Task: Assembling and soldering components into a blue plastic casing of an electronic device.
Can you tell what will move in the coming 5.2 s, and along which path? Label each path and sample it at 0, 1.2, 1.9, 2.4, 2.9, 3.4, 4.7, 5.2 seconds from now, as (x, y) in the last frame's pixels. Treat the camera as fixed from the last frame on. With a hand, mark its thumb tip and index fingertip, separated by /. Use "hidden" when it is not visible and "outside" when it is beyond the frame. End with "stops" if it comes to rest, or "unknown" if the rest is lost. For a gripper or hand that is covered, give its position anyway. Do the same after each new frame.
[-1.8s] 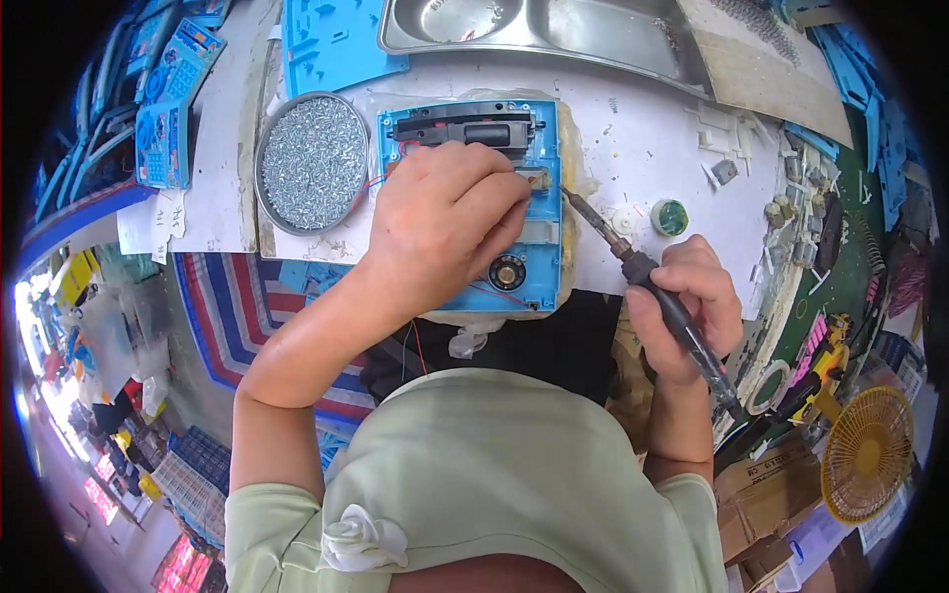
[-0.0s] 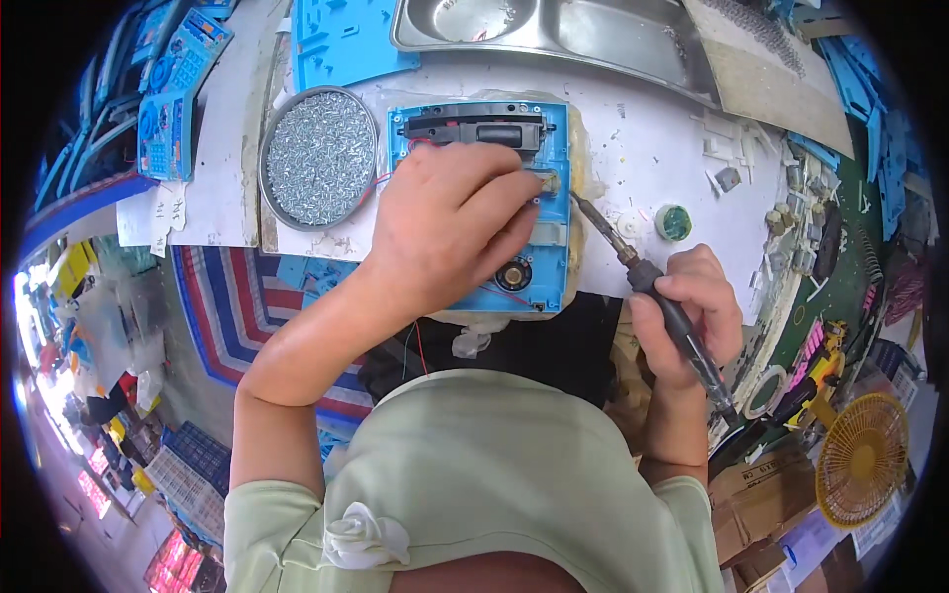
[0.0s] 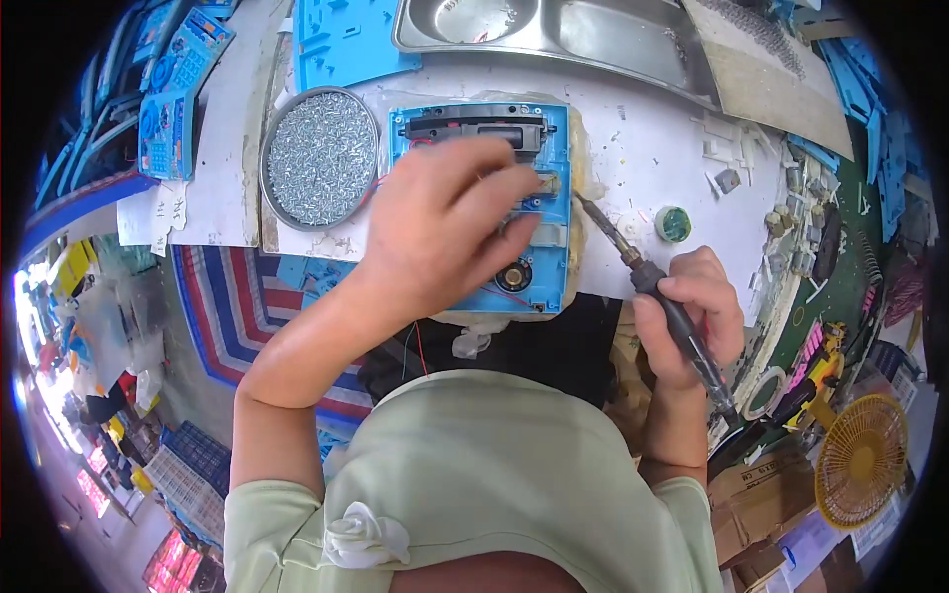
black soldering iron: (658, 294) (571, 127) (616, 261) (594, 254) (605, 255) (609, 246) (599, 237) (619, 262)
short red wire: (389, 177) (496, 147) (491, 159) (486, 160) stops
left hand: (516, 204)/(524, 175) (482, 175)/(479, 169) (476, 173)/(464, 170) stops
right hand: (628, 293)/(670, 278) (509, 155)/(534, 66) (588, 270)/(617, 234) (570, 263)/(584, 231) (580, 262)/(585, 237) (587, 253)/(593, 220) (578, 240)/(583, 209) (595, 272)/(606, 237)

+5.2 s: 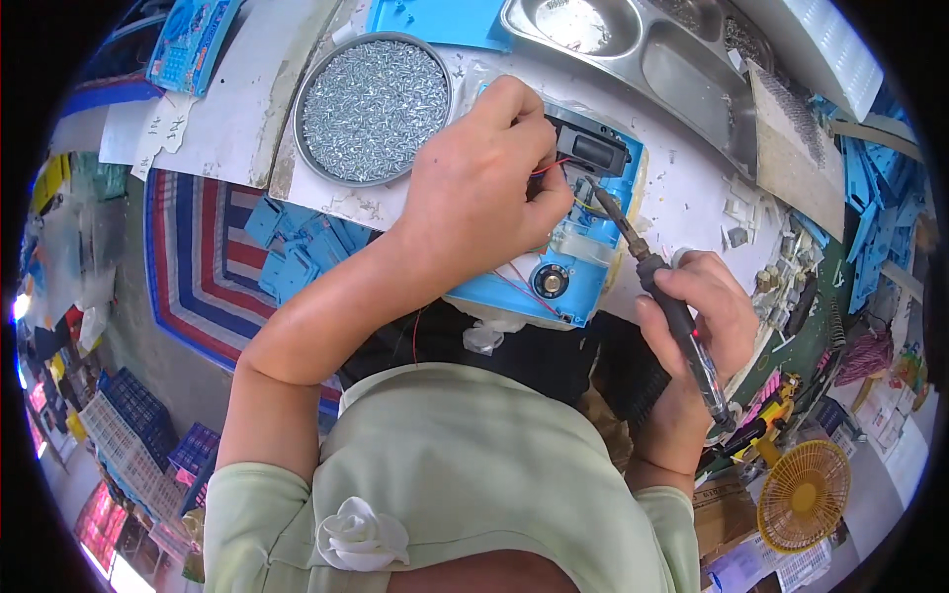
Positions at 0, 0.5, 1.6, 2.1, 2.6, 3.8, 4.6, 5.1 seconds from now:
black soldering iron: (663, 291) (723, 321) (705, 316) (655, 356) (644, 347) (655, 354) (669, 363) (731, 375)
left hand: (544, 169)/(532, 164) (561, 253)/(578, 221) (556, 254)/(575, 246) (533, 259)/(549, 248) (537, 259)/(554, 249) (528, 267)/(554, 256) (521, 275)/(551, 258) (505, 262)/(540, 254)
right hand: (632, 294)/(664, 268) (692, 318)/(736, 299) (670, 314)/(710, 293) (622, 361)/(647, 340) (614, 357)/(635, 331) (623, 365)/(646, 337) (642, 374)/(665, 342) (707, 379)/(732, 355)

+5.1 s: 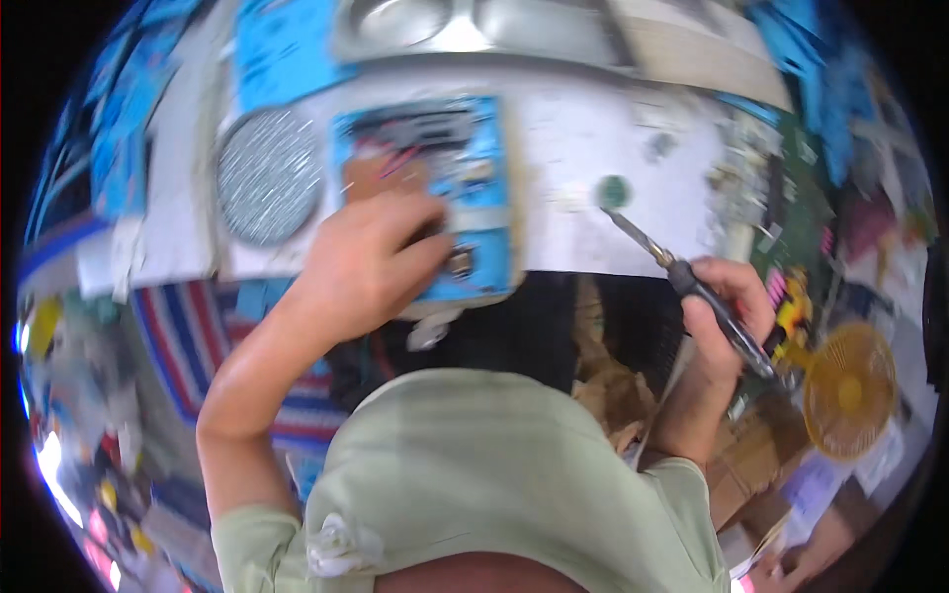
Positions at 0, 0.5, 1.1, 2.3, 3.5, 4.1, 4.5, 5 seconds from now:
black soldering iron: (694, 288) (836, 262) (832, 218) stops
left hand: (424, 261)/(446, 241) (404, 259)/(433, 236) (428, 222)/(451, 185) (448, 203)/(458, 178) (452, 171)/(451, 157) (431, 183)/(467, 158) (444, 168)/(469, 147) (431, 153)/(463, 112)
right hand: (681, 302)/(700, 265) (834, 238)/(838, 233) (498, 176)/(524, 168) (505, 161)/(526, 164) (542, 123)/(558, 88) (820, 106)/(826, 107) unknown

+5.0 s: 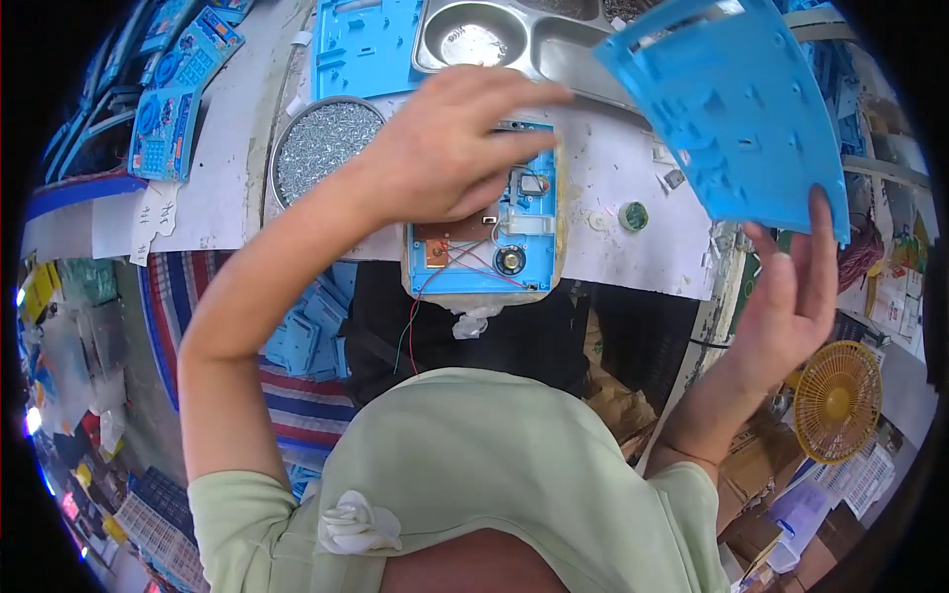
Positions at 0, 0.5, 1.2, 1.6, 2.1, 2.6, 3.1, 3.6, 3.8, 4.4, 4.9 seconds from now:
blue plastic back cover: (737, 116) (512, 98) (668, 175) (512, 205) (494, 198) (493, 198) (498, 194) (499, 198) (490, 203) stops
left hand: (508, 164)/(541, 135) (487, 107)/(503, 93) (532, 251)/(534, 169) (479, 228)/(438, 136) (440, 230)/(417, 162) (431, 232)/(415, 187) (426, 288)/(422, 190) (332, 162)/(324, 161) (338, 161)/(333, 158) (353, 166)/(349, 165) (391, 158)/(379, 166)
right hand: (782, 247)/(820, 196) (635, 138)/(636, 78) (709, 246)/(720, 205) (553, 253)/(596, 191) (550, 245)/(567, 185) (546, 244)/(540, 193) (539, 285)/(551, 198) (561, 257)/(561, 200) (432, 140)/(436, 124) (367, 118)/(372, 115) (546, 80)/(550, 89)

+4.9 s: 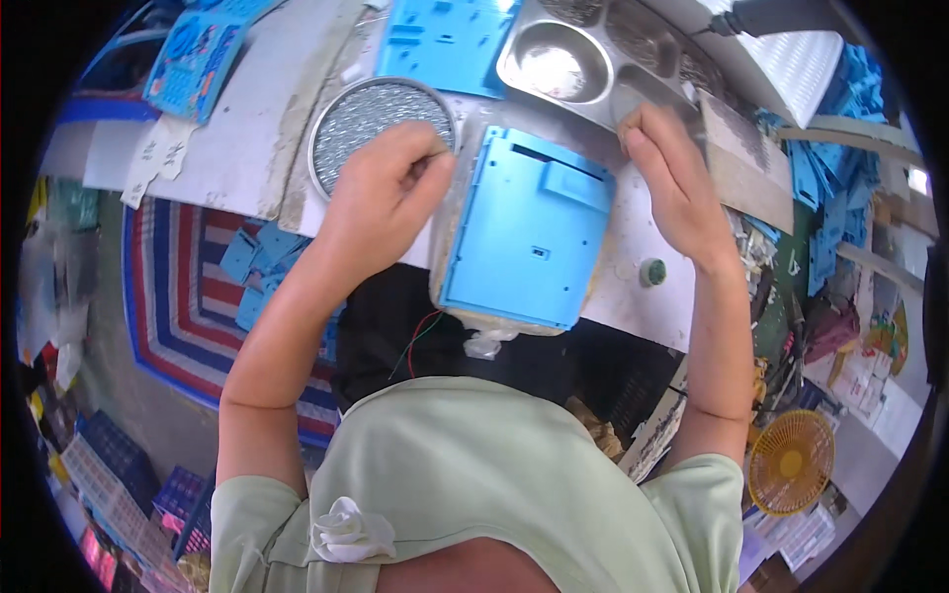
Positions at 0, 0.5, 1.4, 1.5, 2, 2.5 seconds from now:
small silver screw: hidden (630, 168) (573, 204) (612, 176) (604, 164) (595, 165)
left hand: (447, 165)/(430, 170) (440, 181)/(429, 187) (513, 204)/(509, 203) (471, 167)/(464, 158) (469, 165)/(463, 158) (532, 231)/(537, 217)
right hand: (623, 135)/(619, 141) (630, 182)/(632, 172) (583, 218)/(597, 202) (616, 192)/(625, 179) (614, 172)/(613, 160) (609, 172)/(607, 161)

